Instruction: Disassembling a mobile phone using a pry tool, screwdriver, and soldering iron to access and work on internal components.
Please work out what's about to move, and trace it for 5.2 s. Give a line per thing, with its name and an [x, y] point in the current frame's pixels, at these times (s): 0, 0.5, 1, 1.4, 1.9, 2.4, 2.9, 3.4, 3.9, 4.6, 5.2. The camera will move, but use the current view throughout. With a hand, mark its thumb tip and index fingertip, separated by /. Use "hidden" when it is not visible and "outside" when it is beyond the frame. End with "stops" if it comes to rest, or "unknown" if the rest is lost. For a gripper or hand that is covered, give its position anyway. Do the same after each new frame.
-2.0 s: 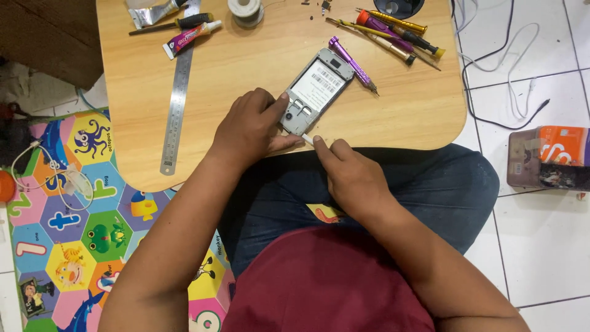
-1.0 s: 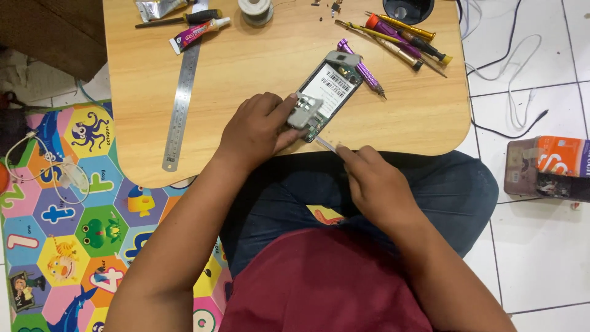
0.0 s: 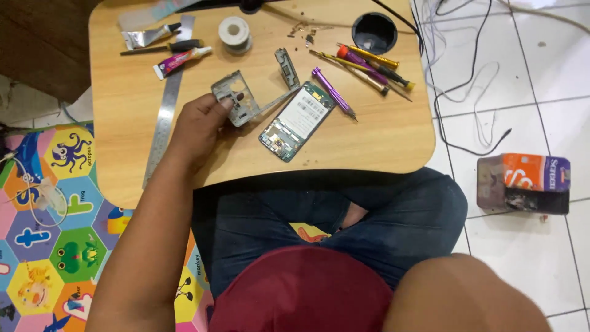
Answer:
opened smartphone with barcode label: [297, 121] [297, 121] [297, 121] [297, 121] [297, 121] [297, 121] [297, 121] [294, 128] [279, 136] stops
grey phone midframe: [249, 94] [238, 95] [240, 95] [236, 92] [239, 93] [224, 103] [227, 93] stops
silver metal tweezers: [353, 141] [378, 127] [380, 114] [373, 115] [375, 117] [375, 117] [375, 116] [373, 115] [376, 117] [377, 117] [381, 118]
left hand: [231, 99]/[235, 107] [215, 111]/[213, 105] [228, 130]/[227, 117] [276, 165]/[266, 168] [245, 134]/[221, 97] [186, 102]/[215, 102] [230, 119]/[200, 86] [280, 159]/[266, 116] [223, 158]/[223, 148] [197, 132]/[191, 132] outside/[305, 10]
right hand: outside/[167, 318] [386, 143]/[381, 130] [380, 125]/[381, 116] [378, 126]/[378, 120] [379, 124]/[384, 122] [379, 127]/[381, 125] [380, 129]/[380, 126] [376, 126]/[378, 127] [381, 132]/[378, 131] [382, 129]/[378, 132] [381, 127]/[383, 128]

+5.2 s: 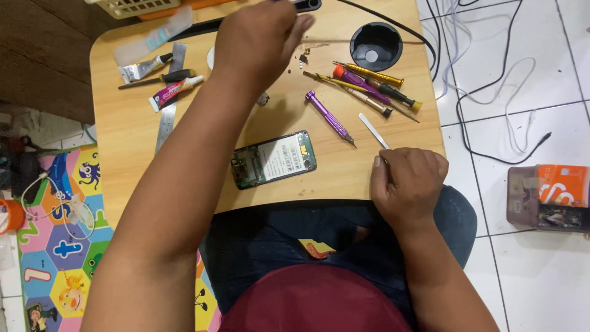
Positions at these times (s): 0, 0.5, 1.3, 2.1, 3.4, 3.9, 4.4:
opened smartphone with barcode label: [274, 160] [273, 161] [274, 159] [273, 168] [272, 171] stops
left hand: [307, 18]/[285, 34] [245, 196]/[229, 162] [239, 187]/[223, 166] [243, 191]/[227, 152] [239, 200]/[219, 148] [244, 197]/[228, 153] [230, 203]/[222, 159]
right hand: [377, 155]/[380, 155] [387, 158]/[384, 152] [291, 170]/[294, 155] [303, 163]/[301, 163] [300, 160]/[299, 160] [289, 169]/[285, 160] [291, 171]/[294, 156]

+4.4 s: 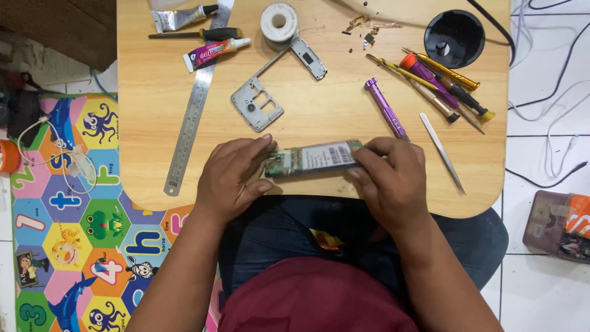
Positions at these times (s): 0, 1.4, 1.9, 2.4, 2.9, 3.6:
left hand: [274, 190]/[269, 138] [263, 173]/[273, 165] [244, 159]/[250, 149] [247, 156]/[235, 134] [259, 194]/[256, 182] [205, 245]/[214, 237]
right hand: [352, 167]/[355, 151] [344, 186]/[339, 182] [372, 179]/[368, 173] [394, 187]/[394, 181] [343, 232]/[345, 212] [347, 268]/[359, 260]

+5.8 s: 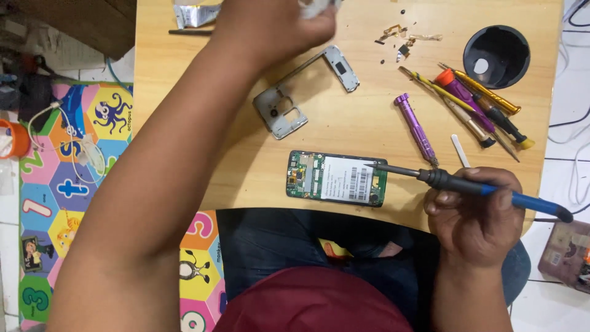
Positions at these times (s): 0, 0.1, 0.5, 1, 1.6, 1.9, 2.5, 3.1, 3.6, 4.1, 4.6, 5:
white solder wire spool: [316, 7] [305, 49] [257, 219] [329, 270] [317, 289] [297, 268] [266, 247] [250, 206] [257, 203] [265, 201] stops
blue soldering iron: [470, 186] [466, 187] [476, 185] [404, 257] [383, 271] [370, 270] [411, 240] [425, 172] [408, 203] [397, 210] [393, 211] [391, 211]
right hand: [503, 194]/[471, 176] [498, 192]/[467, 177] [488, 197]/[472, 173] [361, 269]/[384, 255] [354, 281]/[360, 283] [358, 280]/[347, 273] [398, 246]/[392, 225] [424, 172]/[406, 164] [378, 200]/[376, 190] [360, 204]/[358, 193] [354, 206]/[353, 193] [352, 205]/[351, 193]

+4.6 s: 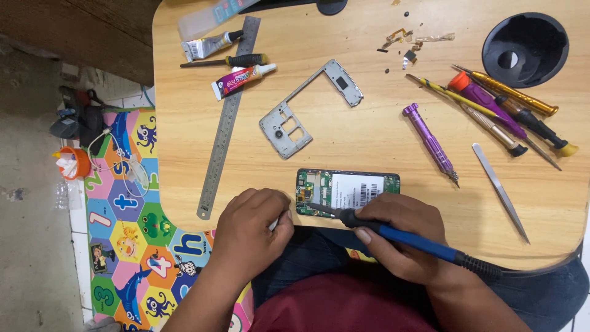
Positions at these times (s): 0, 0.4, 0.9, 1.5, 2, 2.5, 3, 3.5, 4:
white solder wire spool: [275, 223] [276, 223] [276, 222] [271, 222] [272, 222] [272, 222] [270, 209] [272, 210] [276, 222]
blue soldering iron: [402, 235] [399, 235] [400, 236] [399, 237] [393, 239] [395, 241] [403, 222] [410, 221] [448, 226]
left hand: [282, 213]/[285, 213] [283, 213]/[283, 215] [283, 213]/[283, 215] [279, 212]/[278, 212] [279, 213]/[277, 214] [280, 212]/[278, 213] [279, 198]/[281, 196] [284, 198]/[286, 196] [287, 212]/[287, 212]
right hand: [359, 230]/[359, 215] [357, 229]/[357, 215] [357, 230]/[356, 216] [360, 231]/[359, 216] [351, 232]/[350, 219] [353, 231]/[351, 218] [367, 216]/[367, 201] [376, 213]/[376, 198] [421, 221]/[418, 210]

